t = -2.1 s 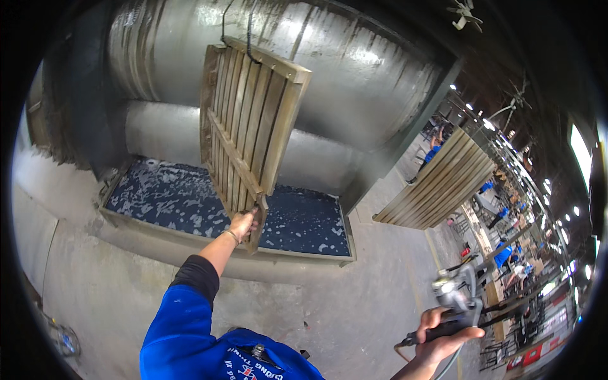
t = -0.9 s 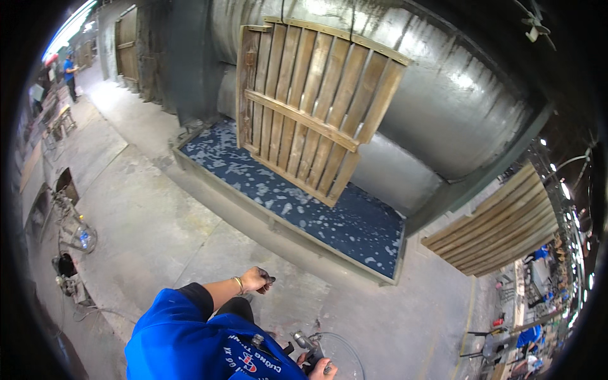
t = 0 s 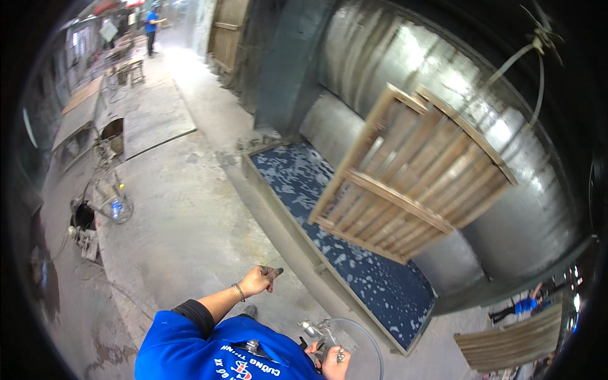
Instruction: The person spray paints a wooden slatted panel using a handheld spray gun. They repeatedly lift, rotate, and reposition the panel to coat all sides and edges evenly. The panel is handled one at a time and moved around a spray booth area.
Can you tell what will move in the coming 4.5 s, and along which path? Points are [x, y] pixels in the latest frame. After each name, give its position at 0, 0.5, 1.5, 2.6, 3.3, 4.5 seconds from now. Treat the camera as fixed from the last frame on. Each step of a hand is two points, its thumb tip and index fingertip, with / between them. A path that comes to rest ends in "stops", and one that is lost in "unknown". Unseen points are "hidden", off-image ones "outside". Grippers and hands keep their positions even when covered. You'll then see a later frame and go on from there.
metal spray gun with hose: [321, 338] [312, 321] [448, 243] [362, 217] [348, 131] [347, 196]
left hand: [280, 273]/[273, 281] [277, 265]/[276, 266] [272, 249]/[272, 242] [262, 181]/[266, 181] [268, 196]/[274, 195] [222, 227]/[222, 231]
right hand: [332, 345]/[322, 347] [322, 325]/[312, 332] [444, 246]/[443, 235] [358, 214]/[362, 222] [333, 142]/[355, 122] [332, 195]/[351, 193]

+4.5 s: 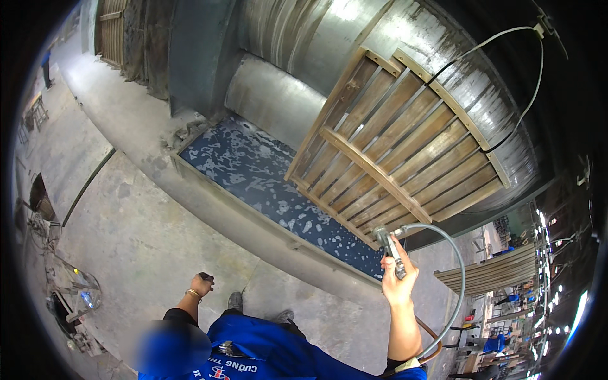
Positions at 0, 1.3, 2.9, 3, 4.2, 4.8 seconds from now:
metal spray gun with hose: [390, 251] [410, 291] [428, 263] [425, 263] [357, 275] [425, 304]
wooden slatted panel: [391, 157] [391, 157] [391, 157] [391, 157] [340, 143] [354, 134]
left hand: [211, 278]/[211, 280] [218, 299]/[216, 298] [224, 228]/[215, 217] [225, 221]/[217, 209] [273, 78]/[259, 58] [309, 83]/[297, 60]
right hand: [377, 256]/[389, 241] [408, 297]/[410, 283] [430, 268]/[427, 261] [427, 267]/[424, 261] [362, 276]/[351, 283] [429, 311]/[423, 303]

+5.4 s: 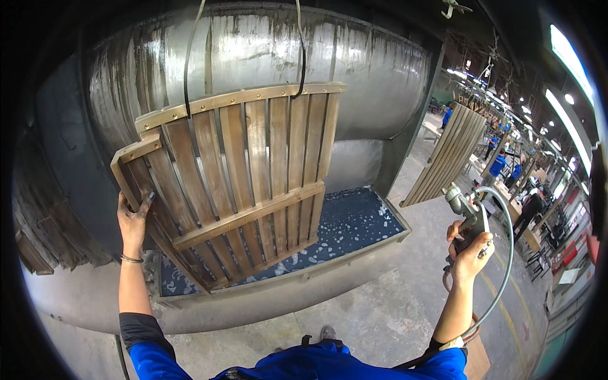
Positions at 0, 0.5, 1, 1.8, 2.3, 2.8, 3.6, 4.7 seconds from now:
metal spray gun with hose: [468, 217] [445, 226] [416, 233] [420, 217] [415, 213] [393, 214] [332, 269] [384, 191]
wooden slatted panel: [242, 190] [241, 190] [238, 187] [232, 184] [233, 184] [226, 186] [228, 186] [200, 188]
left hand: [148, 197]/[137, 187] [151, 202]/[141, 192] [153, 206]/[143, 197] [161, 214]/[134, 203] [160, 216]/[134, 203] [119, 230]/[123, 211] [122, 222]/[123, 212] [163, 243]/[135, 223]
right hand: [486, 233]/[466, 209] [456, 233]/[440, 219] [428, 240]/[414, 226] [440, 233]/[412, 209] [446, 227]/[406, 202] [434, 233]/[384, 204] [348, 276]/[327, 257] [398, 185]/[382, 185]

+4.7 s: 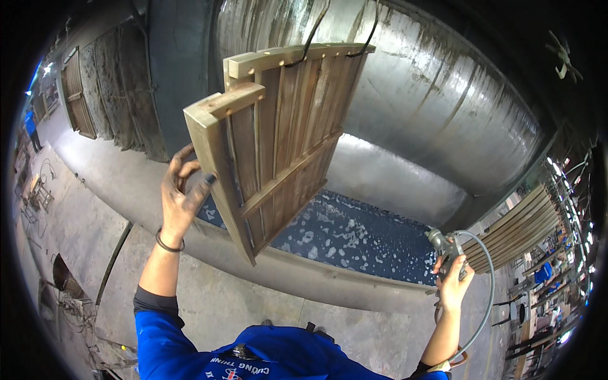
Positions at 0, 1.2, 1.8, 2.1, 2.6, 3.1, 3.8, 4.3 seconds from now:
metal spray gun with hose: [447, 250] outside [577, 219] [423, 313] [333, 320] [341, 280] [350, 271] [349, 258]
wooden slatted panel: [280, 147] [282, 109] [283, 116] [273, 117] [255, 122] [236, 124] [200, 123] [192, 125]
left hand: [214, 181]/[197, 148] [307, 184]/[276, 142] [318, 182]/[277, 138] [326, 181]/[280, 135] [331, 175]/[285, 140] [263, 151]/[223, 125] [110, 131]/[110, 119] [106, 127]/[115, 115]
right hand: [462, 252]/[448, 243] outside unknown

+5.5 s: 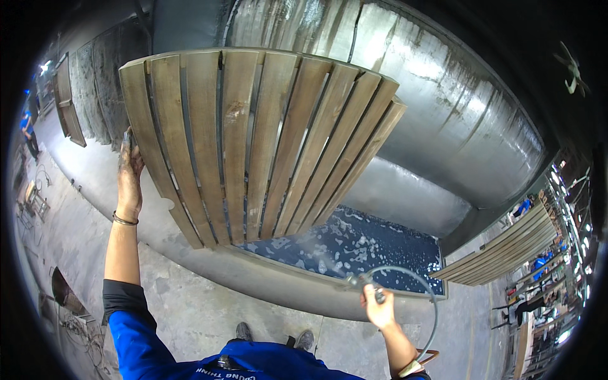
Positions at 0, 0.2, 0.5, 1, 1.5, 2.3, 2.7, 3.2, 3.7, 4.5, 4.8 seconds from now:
metal spray gun with hose: [371, 286] [382, 274] [492, 249] [355, 277] [367, 255] [351, 250] [294, 289] [310, 294] [375, 275] [454, 276] [388, 301]
wooden slatted panel: [255, 147] [252, 145] [250, 148] [242, 149] [240, 150] [214, 146] [208, 146] [203, 153] [205, 162] [253, 144] [227, 144]
left hand: [122, 148]/[131, 133] [120, 152]/[127, 135] [119, 155]/[125, 138] [116, 165]/[124, 146] [114, 171]/[119, 150] [104, 178]/[109, 155] [102, 186]/[106, 159] [96, 197]/[100, 167] [184, 229]/[153, 177] [271, 208]/[231, 164] [197, 215]/[160, 196]
right hand: [368, 285]/[365, 293] [385, 280]/[381, 268] [499, 280]/[489, 231] [356, 281]/[354, 263] [371, 279]/[371, 240] [367, 292]/[353, 229] [298, 307]/[289, 277] [314, 302]/[307, 281] [387, 278]/[370, 274] [474, 301]/[453, 262] [397, 302]/[388, 308]

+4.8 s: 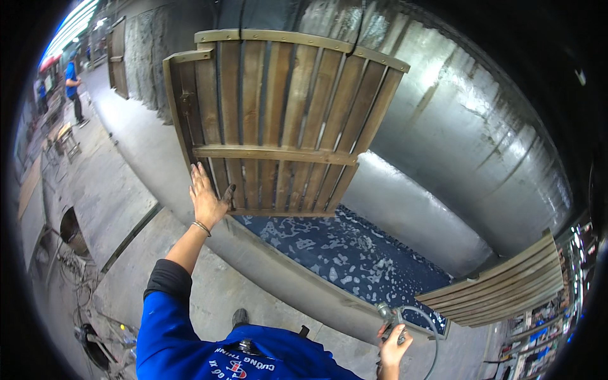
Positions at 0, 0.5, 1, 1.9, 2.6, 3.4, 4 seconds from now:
metal spray gun with hose: [391, 321] [314, 326] [282, 320] outside outside outside hidden
wooden slatted panel: [277, 133] [244, 135] [244, 135] [244, 135] [244, 135] hidden hidden
wooden slatted panel: [499, 285] [499, 285] [499, 285] [499, 285] [499, 285] [513, 330] outside
left hand: [232, 192]/[201, 165] [255, 271]/[250, 266] [262, 278]/[248, 283] [370, 346]/[365, 348] [398, 304]/[404, 291] [437, 366]/[444, 357] outside
right hand: [400, 324]/[390, 328] [321, 328]/[312, 337] [283, 328]/[287, 318] outside outside outside unknown

